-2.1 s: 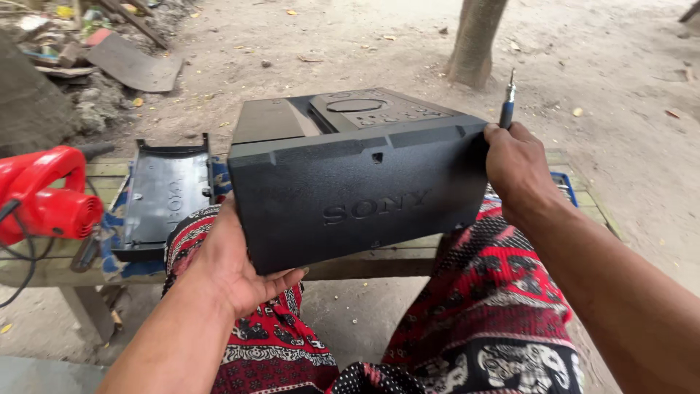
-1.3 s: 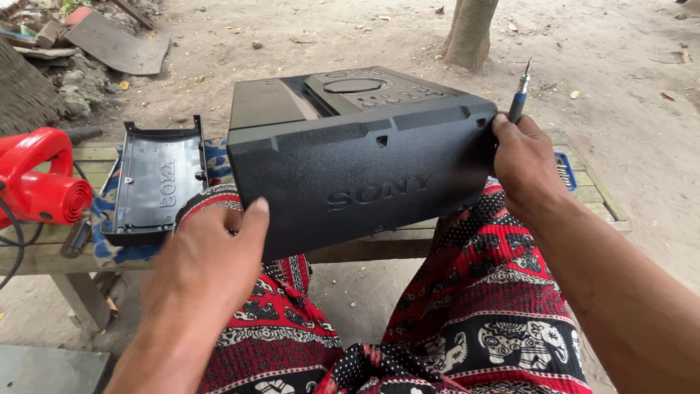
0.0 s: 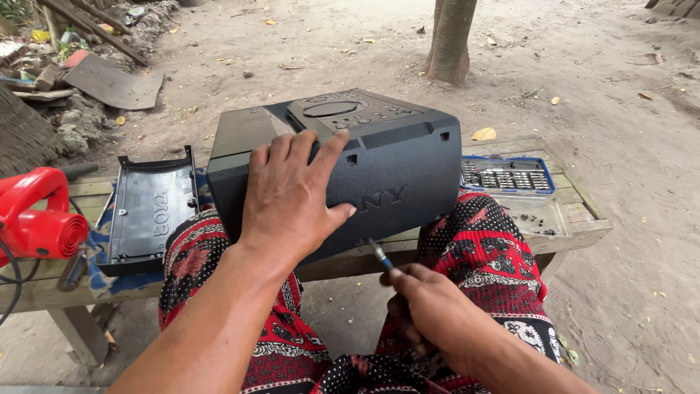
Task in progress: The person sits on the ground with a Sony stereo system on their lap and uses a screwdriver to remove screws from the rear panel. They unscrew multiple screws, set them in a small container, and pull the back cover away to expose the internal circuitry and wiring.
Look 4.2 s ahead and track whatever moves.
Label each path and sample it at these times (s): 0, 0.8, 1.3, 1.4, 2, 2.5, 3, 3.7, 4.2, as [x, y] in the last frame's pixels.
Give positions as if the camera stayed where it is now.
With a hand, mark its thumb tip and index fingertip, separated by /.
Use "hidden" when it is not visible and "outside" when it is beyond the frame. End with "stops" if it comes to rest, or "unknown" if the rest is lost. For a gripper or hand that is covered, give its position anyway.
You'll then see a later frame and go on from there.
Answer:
blue-handled screwdriver: [387, 266] [377, 265] [382, 271] [385, 274] [377, 262] [381, 280] [382, 281] [372, 288] [392, 282]
left hand: [348, 213]/[339, 134] [356, 211]/[340, 132] [357, 199]/[333, 137] [359, 193]/[335, 134] [366, 191]/[336, 142] [363, 187]/[335, 136] stops
right hand: [395, 276]/[384, 287] [387, 273]/[371, 285] [392, 267]/[373, 284] [389, 263]/[369, 274] [375, 260]/[377, 271] [381, 258]/[370, 275] [377, 256]/[362, 274] [363, 253]/[363, 269] [375, 251]/[360, 264]

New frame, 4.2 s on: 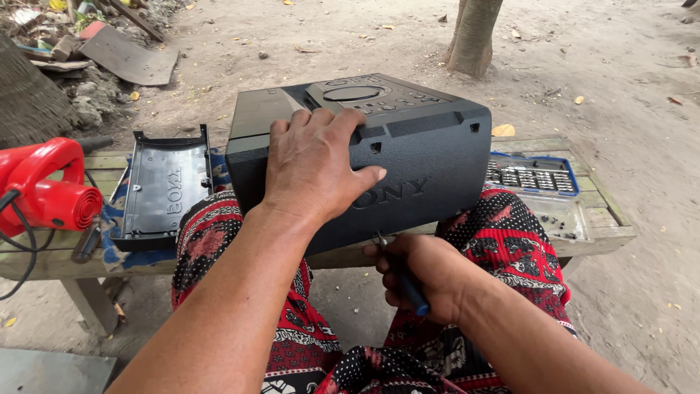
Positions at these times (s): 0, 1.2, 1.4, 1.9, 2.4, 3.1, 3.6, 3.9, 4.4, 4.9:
blue-handled screwdriver: [402, 276] [404, 275] [402, 279] [408, 276] [406, 281] [396, 259] [402, 280] stops
left hand: [380, 177]/[356, 119] [360, 178]/[347, 126] [362, 174]/[349, 125] [362, 252]/[380, 254] [361, 229]/[394, 231] [363, 222]/[392, 228] [361, 223]/[393, 231] [363, 224]/[394, 231] [368, 233]/[397, 233] [363, 224]/[395, 231]
right hand: [388, 243]/[372, 255] [396, 246]/[382, 264] [387, 251]/[379, 265] [396, 249]/[386, 263] [388, 258]/[382, 261] [389, 258]/[396, 258] [387, 262]/[387, 268] [390, 259]/[385, 263] [401, 251]/[386, 258] [396, 258]/[384, 269]

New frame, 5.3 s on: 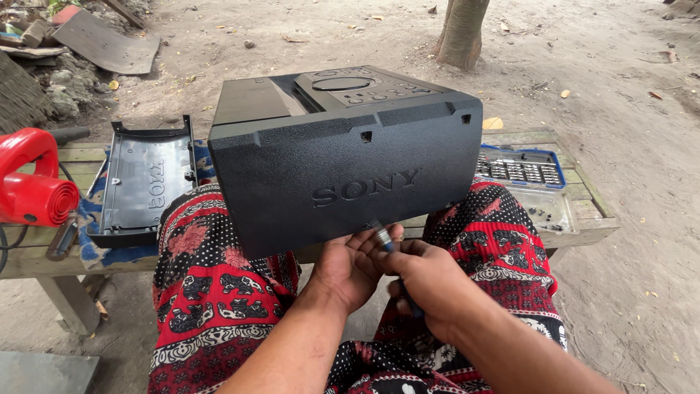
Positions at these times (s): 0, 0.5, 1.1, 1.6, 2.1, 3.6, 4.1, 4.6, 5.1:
black Sony stereo unit: [345, 156] [348, 156] [349, 157] [351, 157] [346, 158] [315, 158] stops
blue-handled screwdriver: [396, 263] [401, 233] [410, 227] [412, 227] [403, 276] [463, 220] [461, 220] stops
left hand: [354, 218]/[384, 222] [352, 217]/[372, 227] [362, 218]/[378, 226] [362, 218]/[386, 224] [377, 225]/[395, 227] [379, 196]/[412, 198] [385, 198]/[416, 203] [380, 197]/[416, 203] [382, 206]/[419, 209]
right hand: [383, 253]/[381, 255] [374, 227]/[372, 235] [376, 227]/[377, 233] [373, 232]/[372, 237] [387, 260]/[379, 260] [465, 229]/[478, 216] [460, 226]/[470, 213] [463, 219]/[474, 214] [462, 237]/[469, 219]

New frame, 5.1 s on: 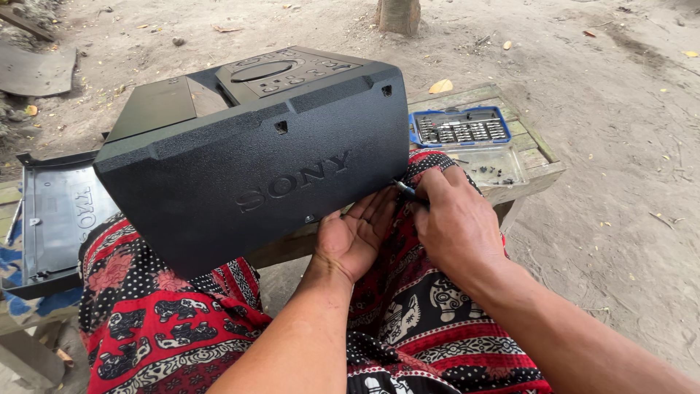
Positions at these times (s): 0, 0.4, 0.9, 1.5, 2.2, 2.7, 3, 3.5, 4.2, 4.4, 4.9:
blue-handled screwdriver: [415, 195] [414, 189] [424, 195] [428, 200] [425, 204] [434, 200] [433, 191] [433, 199] [430, 188] [422, 186] [431, 195]
right hand: [420, 206]/[424, 188] [414, 193]/[425, 182] [413, 202]/[430, 178] [428, 209]/[442, 198] [413, 216]/[440, 190] [433, 211]/[457, 211] [433, 196]/[447, 194] [437, 213]/[448, 200] [421, 193]/[442, 184] [433, 186]/[443, 189] [426, 195]/[449, 182]

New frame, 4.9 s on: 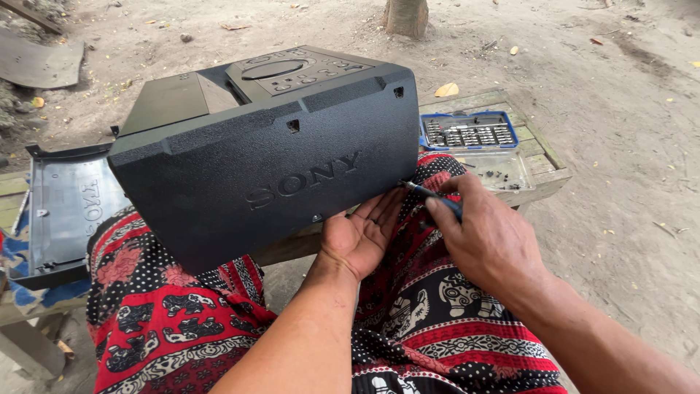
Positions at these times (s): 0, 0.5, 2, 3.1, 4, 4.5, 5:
right hand: [432, 201]/[455, 188] [425, 208]/[446, 187] [429, 212]/[430, 190] [439, 219]/[456, 208] [440, 209]/[457, 201] [445, 210]/[460, 204] [437, 207]/[457, 207]

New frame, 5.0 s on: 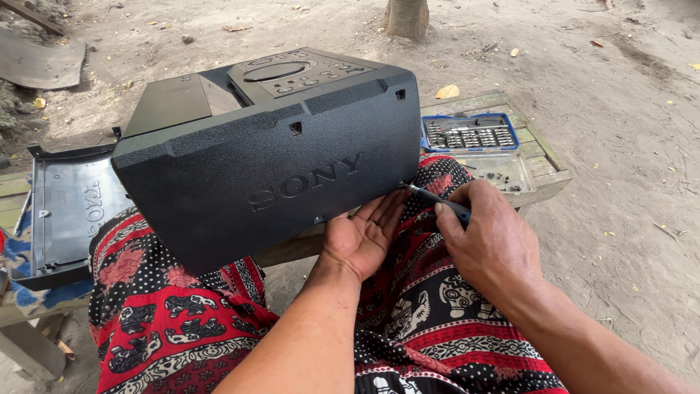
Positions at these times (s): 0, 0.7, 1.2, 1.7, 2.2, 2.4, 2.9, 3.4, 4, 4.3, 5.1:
right hand: [439, 207]/[460, 207] [431, 212]/[450, 196] [443, 215]/[436, 195] [438, 204]/[441, 187] [444, 204]/[447, 194] [441, 205]/[444, 194] [440, 205]/[444, 193] [439, 203]/[443, 190] [442, 202]/[444, 189] [437, 205]/[441, 193] [442, 203]/[446, 196]

